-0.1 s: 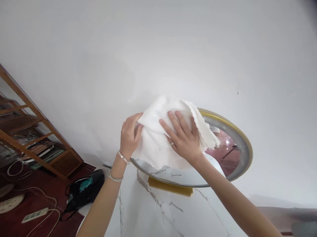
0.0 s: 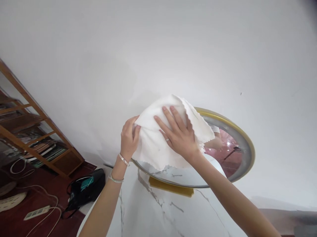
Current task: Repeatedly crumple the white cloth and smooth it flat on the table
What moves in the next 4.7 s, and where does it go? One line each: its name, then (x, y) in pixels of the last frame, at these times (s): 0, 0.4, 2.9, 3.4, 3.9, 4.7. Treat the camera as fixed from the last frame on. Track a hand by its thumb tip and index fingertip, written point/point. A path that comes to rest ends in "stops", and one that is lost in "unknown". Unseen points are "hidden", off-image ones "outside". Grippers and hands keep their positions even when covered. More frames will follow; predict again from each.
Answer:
white cloth: (167, 133) (151, 145) (163, 148) (176, 184) (206, 142) (192, 182)
left hand: (138, 126)/(140, 117) (126, 140)/(130, 138) (154, 148)/(151, 148) (166, 180)/(164, 179) (195, 133)/(193, 131) (189, 185)/(192, 183)
right hand: (163, 132)/(155, 118) (132, 129)/(131, 126) unknown

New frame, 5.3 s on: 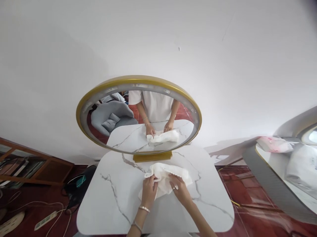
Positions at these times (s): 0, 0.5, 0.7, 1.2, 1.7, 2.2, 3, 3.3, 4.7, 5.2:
white cloth: (166, 178) (169, 177) (170, 177) (170, 176) (170, 177) (169, 180) (177, 192) (182, 190) (191, 178) (192, 188)
left hand: (155, 181)/(158, 178) (156, 182)/(159, 181) (156, 182)/(160, 181) (155, 183)/(158, 180) (155, 182)/(156, 177) (149, 170)/(150, 167) (177, 170)/(178, 166) (180, 176)/(175, 175) (151, 157)/(147, 157) (150, 169)/(151, 173)
right hand: (173, 181)/(170, 175) (187, 167)/(187, 160) (186, 163)/(183, 157) (184, 159)/(183, 159) (182, 158)/(181, 158) (189, 161)/(189, 162) (205, 175)/(201, 178) (214, 175)/(210, 177) (251, 164)/(247, 158) (254, 179)/(244, 177)

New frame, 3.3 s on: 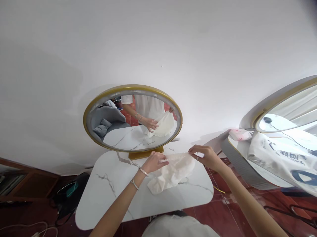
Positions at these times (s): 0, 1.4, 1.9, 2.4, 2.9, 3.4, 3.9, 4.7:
white cloth: (171, 172) (176, 157) (177, 164) (184, 175) (179, 186) (179, 178) (180, 177) (182, 164)
left hand: (169, 163)/(166, 163) (145, 145)/(142, 146) (145, 153)/(146, 158) (151, 152)/(150, 155) (170, 168)/(172, 160) (163, 157)/(161, 153) (168, 156)/(165, 149) (170, 145)/(169, 148)
right hand: (192, 154)/(190, 157) (213, 142)/(212, 140) (216, 152)/(211, 153) (219, 148)/(215, 148) (185, 164)/(183, 158) (181, 158)/(181, 150) (181, 157)/(177, 150) (174, 148)/(172, 143)

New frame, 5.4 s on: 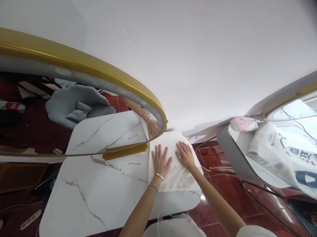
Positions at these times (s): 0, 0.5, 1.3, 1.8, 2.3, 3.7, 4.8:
white cloth: (173, 165) (173, 189) (171, 172) (158, 187) (145, 192) (121, 186) (111, 196)
left hand: (170, 158)/(167, 148) (174, 209)/(173, 190) (182, 199)/(181, 182) (160, 197)/(158, 184) (134, 170)/(131, 160) (114, 164)/(111, 156) (110, 190)/(108, 177)
right hand: (177, 152)/(176, 145) (181, 191)/(181, 179) (175, 157)/(176, 147) (159, 173)/(159, 162) (147, 166)/(147, 156) (124, 163)/(117, 156) (105, 214)/(100, 199)

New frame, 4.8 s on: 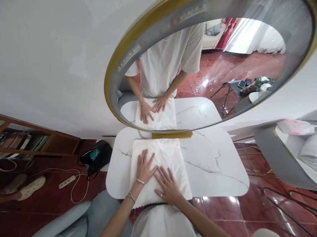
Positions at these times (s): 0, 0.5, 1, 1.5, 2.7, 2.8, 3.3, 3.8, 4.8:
white cloth: (159, 170) (187, 168) (164, 170) (148, 162) (137, 152) (136, 151) (135, 178) (140, 173) (129, 169)
left hand: (156, 166)/(154, 154) (186, 192)/(184, 176) (163, 194)/(162, 180) (142, 151)/(140, 145) (130, 130)/(130, 127) (129, 132)/(127, 128) (123, 173)/(117, 165) (138, 161)/(132, 152) (123, 170)/(118, 162)
right hand: (156, 183)/(153, 170) (191, 178)/(190, 167) (169, 160)/(170, 150) (150, 151)/(150, 140) (139, 135)/(141, 129) (136, 136)/(138, 129) (125, 166)/(121, 158) (145, 177)/(142, 166) (130, 195)/(127, 175)

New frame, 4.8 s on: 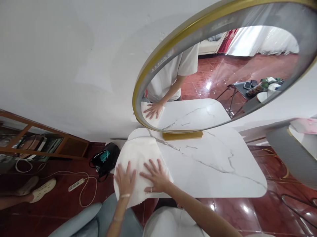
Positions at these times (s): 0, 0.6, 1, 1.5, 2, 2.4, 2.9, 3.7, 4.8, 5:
white cloth: (141, 168) (163, 161) (163, 167) (169, 170) (187, 171) (198, 170) (210, 162) (215, 169) (218, 171) (220, 171)
left hand: (135, 170)/(130, 161) (160, 172)/(157, 161) (164, 183)/(162, 171) (171, 187)/(168, 174) (186, 175)/(183, 164) (191, 162)/(191, 151) (200, 157)/(199, 147) (189, 146)/(189, 141) (192, 147)/(192, 145) (195, 147)/(195, 149)
right hand: (145, 193)/(140, 173) (168, 168)/(167, 157) (164, 166)/(166, 153) (170, 182)/(168, 168) (190, 180)/(188, 168) (199, 176)/(199, 164) (214, 162)/(209, 155) (225, 148)/(219, 149) (200, 147)/(196, 141) (199, 149)/(197, 146)

